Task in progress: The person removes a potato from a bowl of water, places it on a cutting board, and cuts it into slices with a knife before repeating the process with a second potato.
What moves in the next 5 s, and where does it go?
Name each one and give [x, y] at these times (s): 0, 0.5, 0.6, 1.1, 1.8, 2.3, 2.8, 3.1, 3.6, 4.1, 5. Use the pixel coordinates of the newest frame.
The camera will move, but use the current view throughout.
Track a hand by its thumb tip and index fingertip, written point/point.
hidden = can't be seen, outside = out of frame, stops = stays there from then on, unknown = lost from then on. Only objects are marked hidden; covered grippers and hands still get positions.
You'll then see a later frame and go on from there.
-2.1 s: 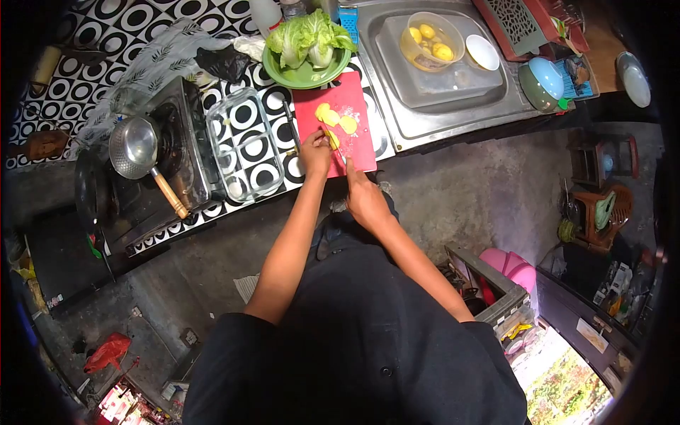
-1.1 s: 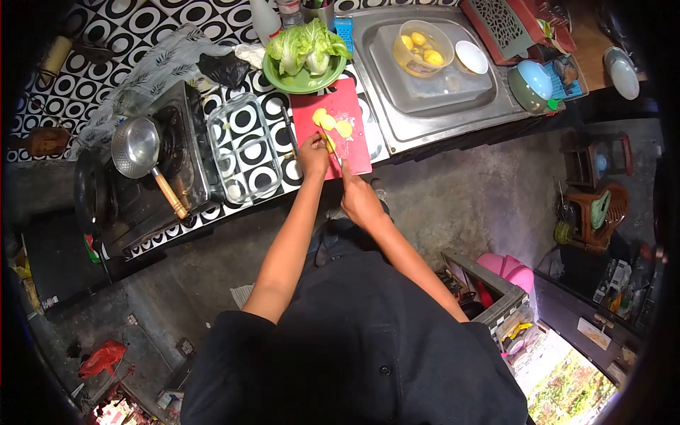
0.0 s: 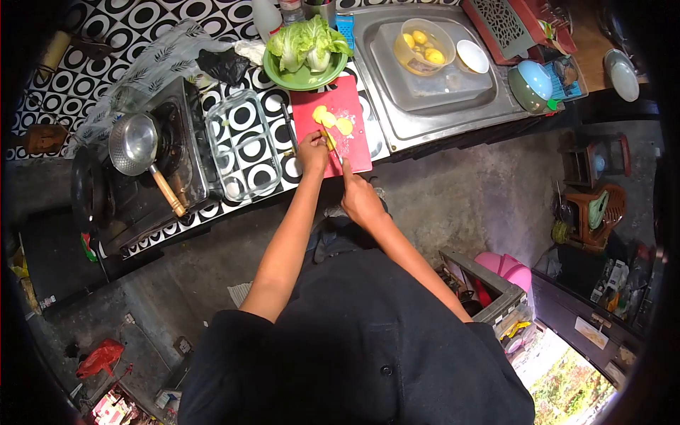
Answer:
knife with light blue handle: [335, 149] [329, 137] [330, 140] [334, 147] [332, 143] [328, 134] [330, 141] [330, 138] [335, 151] stops
right hand: [349, 191]/[350, 157] [345, 183]/[345, 148] [346, 186]/[346, 151] [349, 190]/[348, 155] [347, 184]/[345, 150] [342, 170]/[340, 141] [340, 178]/[343, 167] [340, 177]/[343, 165] [346, 188]/[349, 174] stops

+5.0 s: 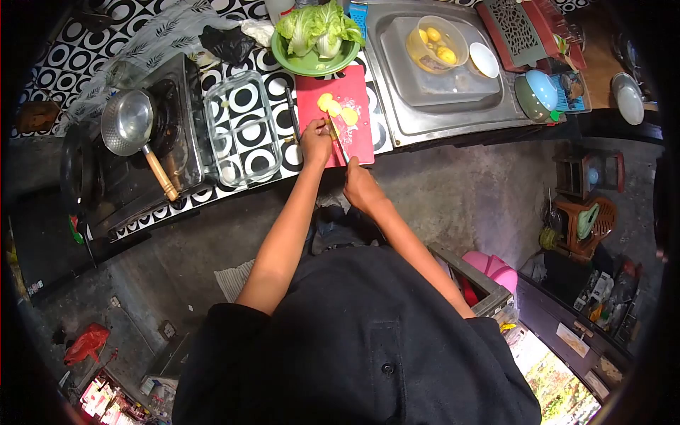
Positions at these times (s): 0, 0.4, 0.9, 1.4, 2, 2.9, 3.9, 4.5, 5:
knife with light blue handle: [340, 143] [341, 145] [341, 146] [339, 139] [338, 137] [329, 136] [326, 132] stops
left hand: [326, 126]/[326, 123] [327, 125]/[327, 124] [326, 125]/[326, 122] [326, 126]/[325, 123] [327, 126]/[326, 125] [316, 136]/[309, 125] [318, 133]/[313, 123] stops
right hand: [348, 181]/[353, 169] [350, 181]/[355, 171] [349, 181]/[354, 170] [348, 175]/[352, 165] [348, 173]/[351, 161] [347, 170]/[348, 153] [345, 168]/[347, 152] stops

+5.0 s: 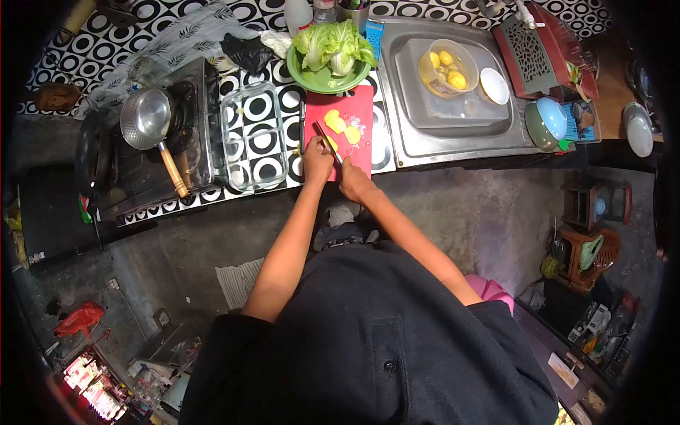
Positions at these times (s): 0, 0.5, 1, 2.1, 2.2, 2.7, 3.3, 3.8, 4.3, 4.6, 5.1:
knife with light blue handle: [330, 146] [326, 137] [329, 137] [377, 154] [374, 153] [349, 150] [346, 148] stops
right hand: [344, 182]/[348, 168] [337, 169]/[342, 158] [342, 163]/[347, 157] [397, 178]/[401, 174] [393, 179]/[397, 176] [360, 175]/[365, 176] [356, 175]/[360, 176] stops

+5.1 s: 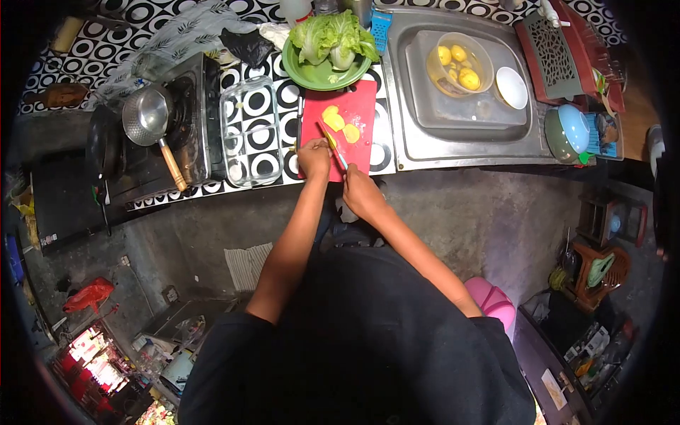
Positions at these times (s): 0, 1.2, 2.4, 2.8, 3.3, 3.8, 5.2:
knife with light blue handle: [336, 151] [337, 150] [328, 137] [330, 138] [333, 137] [332, 134] [322, 129]
right hand: [348, 178]/[351, 176] [355, 180]/[356, 170] [348, 170]/[350, 159] [347, 167]/[351, 156] [349, 170]/[353, 159] [349, 165]/[352, 157] [341, 158]/[343, 148]

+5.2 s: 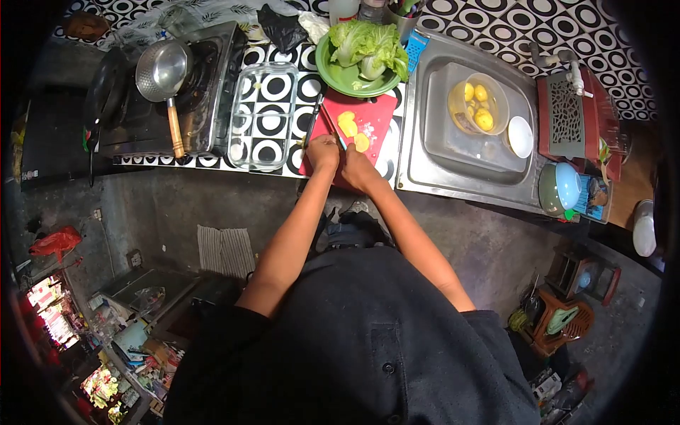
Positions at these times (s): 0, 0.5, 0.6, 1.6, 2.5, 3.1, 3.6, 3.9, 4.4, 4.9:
knife with light blue handle: [336, 131] [336, 129] [334, 129] [344, 142] [375, 174] [373, 177] [365, 175] [360, 172] [332, 171] [328, 169]
peeled potato piece: hidden hidden hidden [332, 143] [324, 151] [323, 153] [325, 156] [326, 155] [319, 159] [321, 158]
left hand: [329, 140]/[333, 140] [330, 141]/[336, 142] [331, 141]/[336, 142] [327, 141]/[326, 136] [321, 162]/[326, 141] [320, 158]/[328, 144] [324, 154]/[332, 143] [323, 167]/[327, 145] [319, 165]/[319, 149] [321, 161]/[327, 145]
right hand: [347, 164]/[350, 155] [342, 159]/[348, 151] [341, 159]/[348, 150] [356, 170]/[361, 167] [378, 208]/[382, 197] [368, 207]/[374, 198] [372, 205]/[377, 194] [371, 204]/[373, 189] [341, 201]/[344, 184] [330, 197]/[336, 186]

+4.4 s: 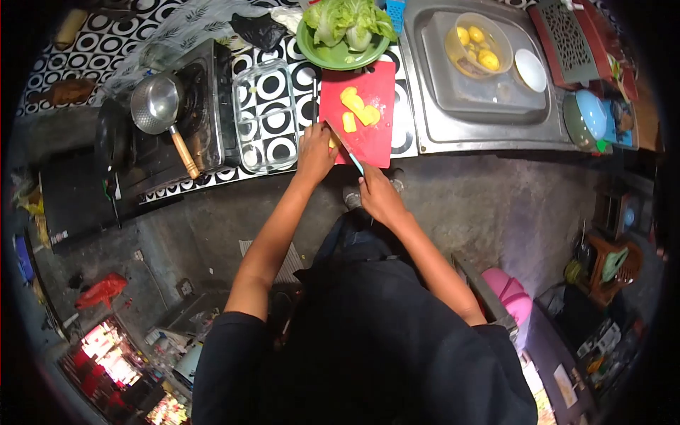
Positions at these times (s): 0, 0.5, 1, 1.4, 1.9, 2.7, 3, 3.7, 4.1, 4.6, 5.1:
knife with light blue handle: [346, 150] [342, 149] [341, 151] [340, 151] [340, 149] [340, 149] [341, 150] [342, 151] [341, 147] [340, 146] [333, 126]
right hand: [362, 178]/[362, 161] [351, 177]/[356, 165] [346, 179]/[351, 167] [346, 179]/[354, 168] [348, 185]/[353, 162] [351, 189]/[353, 163] [353, 192]/[354, 163] [354, 193]/[354, 163] [352, 191]/[354, 163] [349, 189]/[353, 161] [341, 164]/[347, 138]

